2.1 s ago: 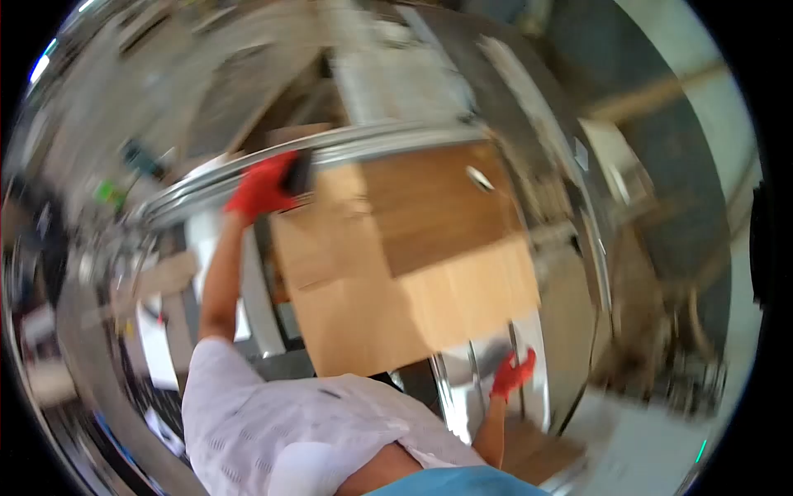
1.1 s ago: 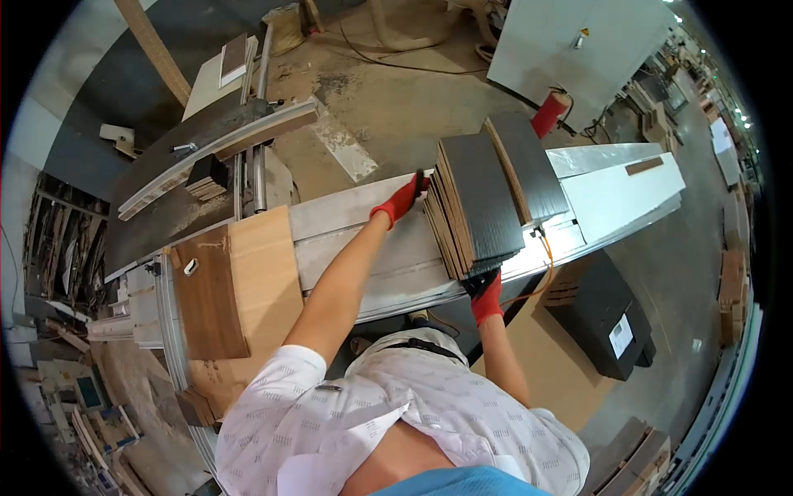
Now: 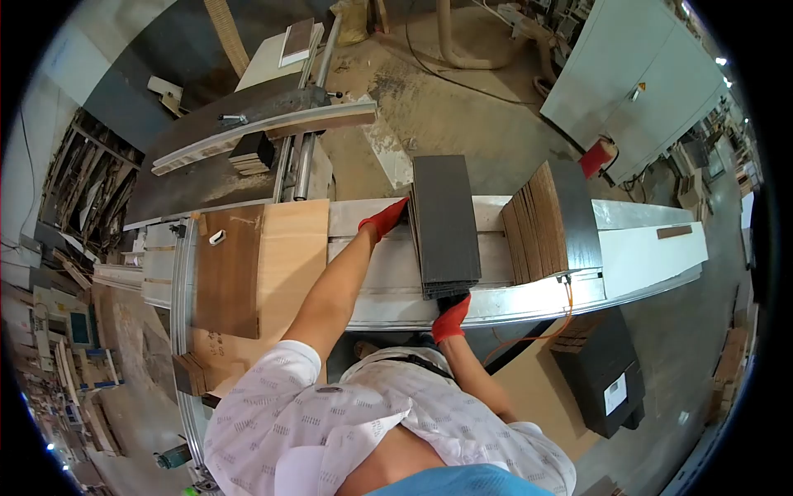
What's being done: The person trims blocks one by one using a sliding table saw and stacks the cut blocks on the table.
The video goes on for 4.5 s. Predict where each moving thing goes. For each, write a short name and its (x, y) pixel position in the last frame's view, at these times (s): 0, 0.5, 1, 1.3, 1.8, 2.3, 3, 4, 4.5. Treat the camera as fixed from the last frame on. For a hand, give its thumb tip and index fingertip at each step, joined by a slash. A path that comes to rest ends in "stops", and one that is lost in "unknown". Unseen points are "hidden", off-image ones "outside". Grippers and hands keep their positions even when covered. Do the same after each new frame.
sliding saw table with wooden jig: (258, 295) (258, 295) (258, 295) (258, 295) (258, 295) (258, 295) (279, 293) (272, 285) (269, 282)
dark laminated block: hidden (421, 219) (319, 179) (231, 206) (210, 210) (195, 205) (190, 213) (181, 210) (180, 211)
left hand: (407, 196)/(415, 203) (341, 260)/(349, 245) (237, 318)/(240, 307) (210, 284)/(206, 276) (205, 232)/(189, 232) (222, 217)/(197, 222) (214, 216)/(191, 223) (204, 213)/(185, 221) (201, 212)/(182, 220)
right hand: (466, 288)/(457, 278) (435, 226)/(471, 209) (326, 186)/(342, 150) (241, 191)/(241, 191) (224, 204)/(231, 200) (200, 208)/(202, 198) (172, 299)/(169, 288) (167, 293)/(164, 283) (165, 292)/(163, 283)

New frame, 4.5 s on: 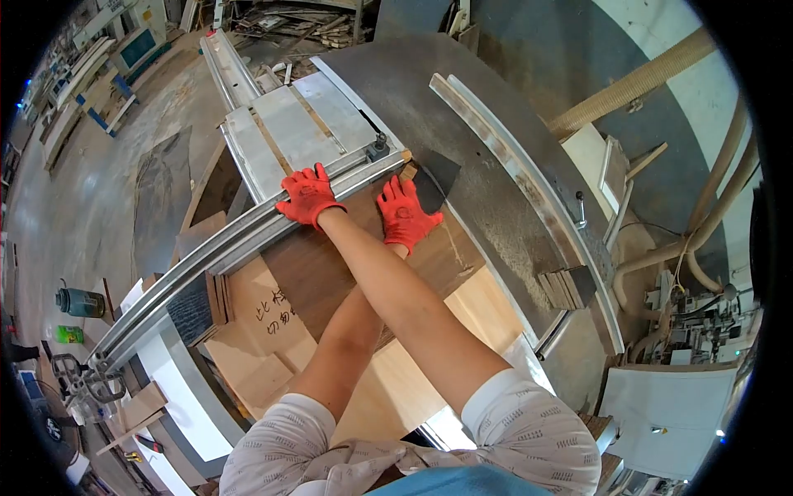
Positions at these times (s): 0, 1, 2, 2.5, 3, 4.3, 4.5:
sliding saw table with wooden jig: (387, 337) (392, 338) (382, 367) stops
dark laminated block: (432, 185) (431, 194) (452, 313) (290, 321) (179, 314) stops
dark laminated block: hidden hidden hidden hidden (487, 247) (442, 198) (437, 197)
left hand: (439, 214)/(408, 180) (443, 220)/(411, 184) (464, 359)/(452, 320) unknown
right hand: (278, 207)/(285, 186) (278, 209)/(285, 187) (573, 478)/(594, 480) unknown

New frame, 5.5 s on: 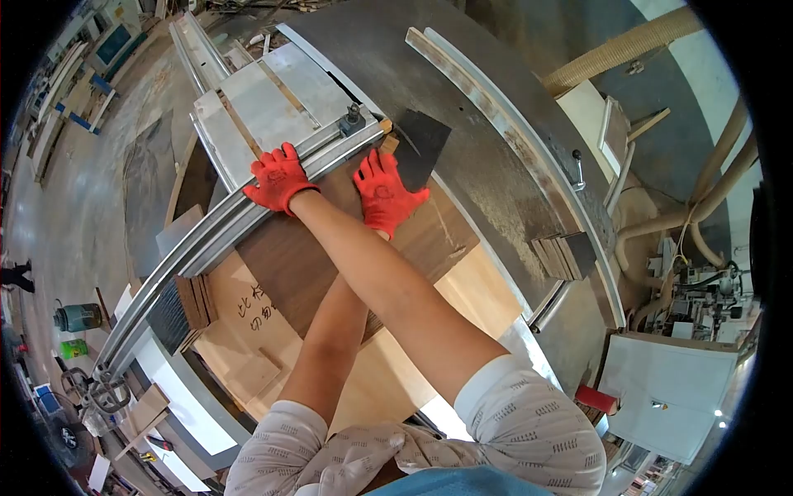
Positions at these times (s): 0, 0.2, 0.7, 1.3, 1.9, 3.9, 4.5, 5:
sliding saw table with wooden jig: (372, 325) (374, 322) (368, 319) (368, 319) (373, 306) (380, 360) stops
dark laminated block: (418, 151) (417, 152) (417, 152) (409, 158) (400, 168) (298, 280) (174, 306) (167, 319)
dark laminated block: hidden hidden hidden hidden hidden hidden (502, 263) (438, 177)
dark angled offcut: hidden hidden (430, 138) (433, 144) (609, 238) (603, 251) stops
left hand: (425, 189)/(393, 159) (424, 186)/(390, 155) (417, 190)/(388, 159) (421, 181)/(388, 151) (243, 197)/(219, 197) (283, 412)/(240, 393) (181, 398)/(146, 360) (281, 396)/(238, 363)
right hand: (246, 190)/(258, 171) (247, 187)/(259, 169) (304, 124)/(293, 103) (458, 145)/(420, 122) (601, 262)/(617, 231) outside/(592, 486) (522, 273)/(509, 264) (455, 180)/(457, 186)

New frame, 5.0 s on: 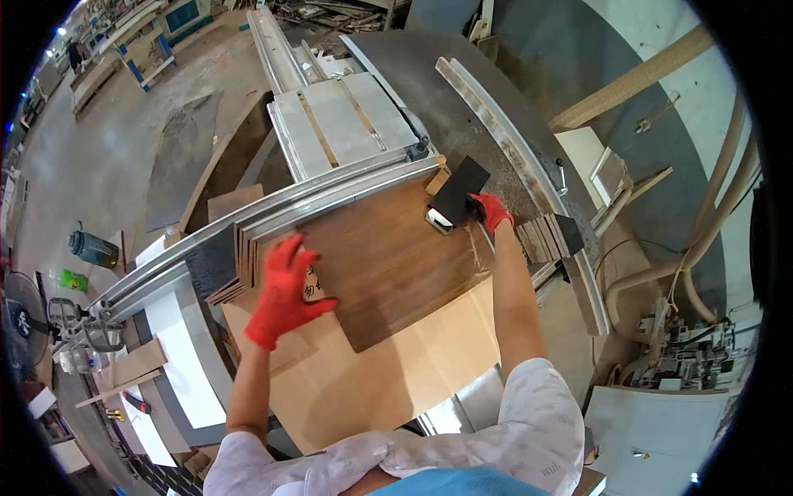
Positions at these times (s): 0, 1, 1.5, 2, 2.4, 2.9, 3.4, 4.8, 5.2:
sliding saw table with wooden jig: (403, 322) (403, 322) (391, 316) (394, 308) (396, 297) (400, 299) (399, 310) (406, 312) (406, 312)
dark laminated block: (458, 191) (461, 184) (453, 177) (448, 172) (441, 174) (442, 173) (447, 183) (260, 213) (215, 238)
left hand: (331, 300)/(315, 253) (463, 211)/(440, 177) (456, 200)/(434, 167) (451, 189)/(431, 160) (449, 185)/(427, 156) (450, 186)/(428, 156) (456, 196)/(434, 165) (248, 287)/(220, 239) (210, 289)/(193, 248)
right hand: (471, 194)/(471, 200) (360, 171)/(370, 160) (312, 171)/(325, 163) (314, 164)/(325, 157) (314, 161)/(324, 154) (315, 161)/(324, 153) (314, 167)/(325, 158) (592, 432)/(601, 420) (525, 281)/(519, 267)

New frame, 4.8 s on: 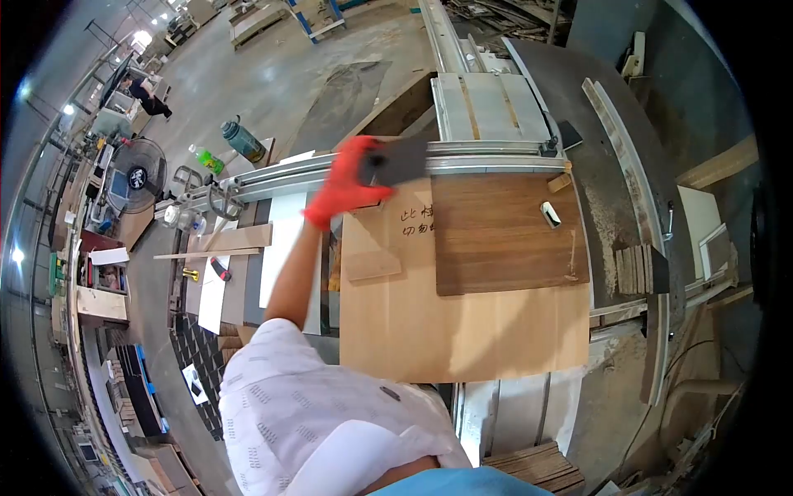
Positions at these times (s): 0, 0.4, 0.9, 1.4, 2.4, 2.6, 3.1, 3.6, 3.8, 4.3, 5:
sliding saw table with wooden jig: (483, 288) (483, 288) (483, 288) (483, 288) (487, 277) (491, 269) (494, 256) (502, 232) (502, 232) (502, 232) (504, 254)
dark laminated block: (396, 161) (350, 169) stops
dark laminated block: hidden (593, 293) (590, 204) (581, 192) (574, 167) (574, 162) (570, 161) (567, 160) (565, 160) (567, 160) (577, 181)
dark angled offcut: hidden hidden hidden hidden hidden hidden hidden (581, 154) (581, 154) (583, 167) (686, 291)
left hand: (368, 187)/(362, 143) (333, 189)/(334, 153) (420, 206)/(412, 149) (573, 223)/(560, 179) (569, 200)/(557, 165) (569, 193)/(556, 161) unknown
right hand: (586, 483)/(600, 481) (599, 306)/(599, 292) (602, 212)/(601, 209) (587, 209)/(585, 212) (457, 135)/(470, 134) (459, 131)/(471, 131) (460, 128)/(472, 127) (529, 107)/(525, 96) (595, 153)/(579, 132) (599, 183)/(579, 155) (677, 310)/(694, 304)

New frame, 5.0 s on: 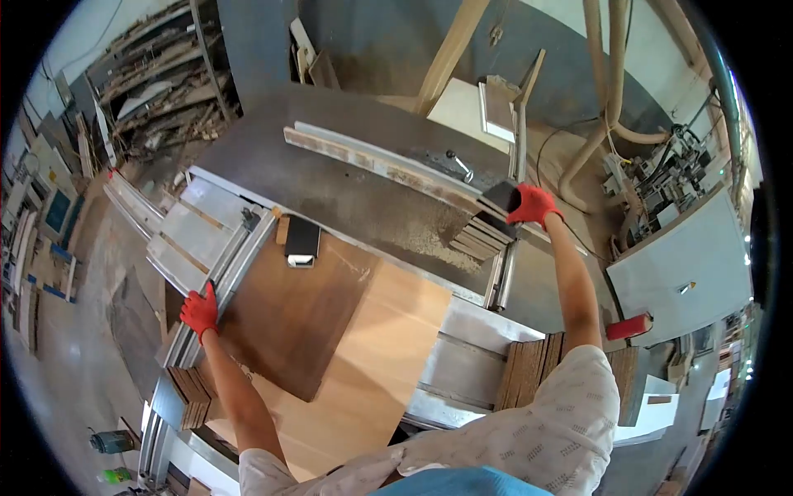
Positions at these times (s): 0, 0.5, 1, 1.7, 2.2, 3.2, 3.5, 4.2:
sliding saw table with wooden jig: (328, 347) (338, 354) (359, 370) (396, 405) (396, 405) (396, 405) (396, 405) (390, 399)
dark laminated block: (302, 238) (302, 238) (302, 238) (362, 254) (311, 320) (205, 463) stops
dark laminated block: hidden hidden (609, 401) (631, 392) (562, 353) (370, 246) (368, 246) (358, 245)
dark angled offcut: (499, 198) (500, 208) (513, 209) stops
left hand: (209, 285)/(196, 298) (213, 289)/(196, 299) (233, 305)/(213, 315) (397, 278)/(358, 271) unknown
right hand: (507, 220)/(517, 194) (507, 231)/(518, 197) (552, 320)/(571, 299) (610, 404)/(626, 391) unknown

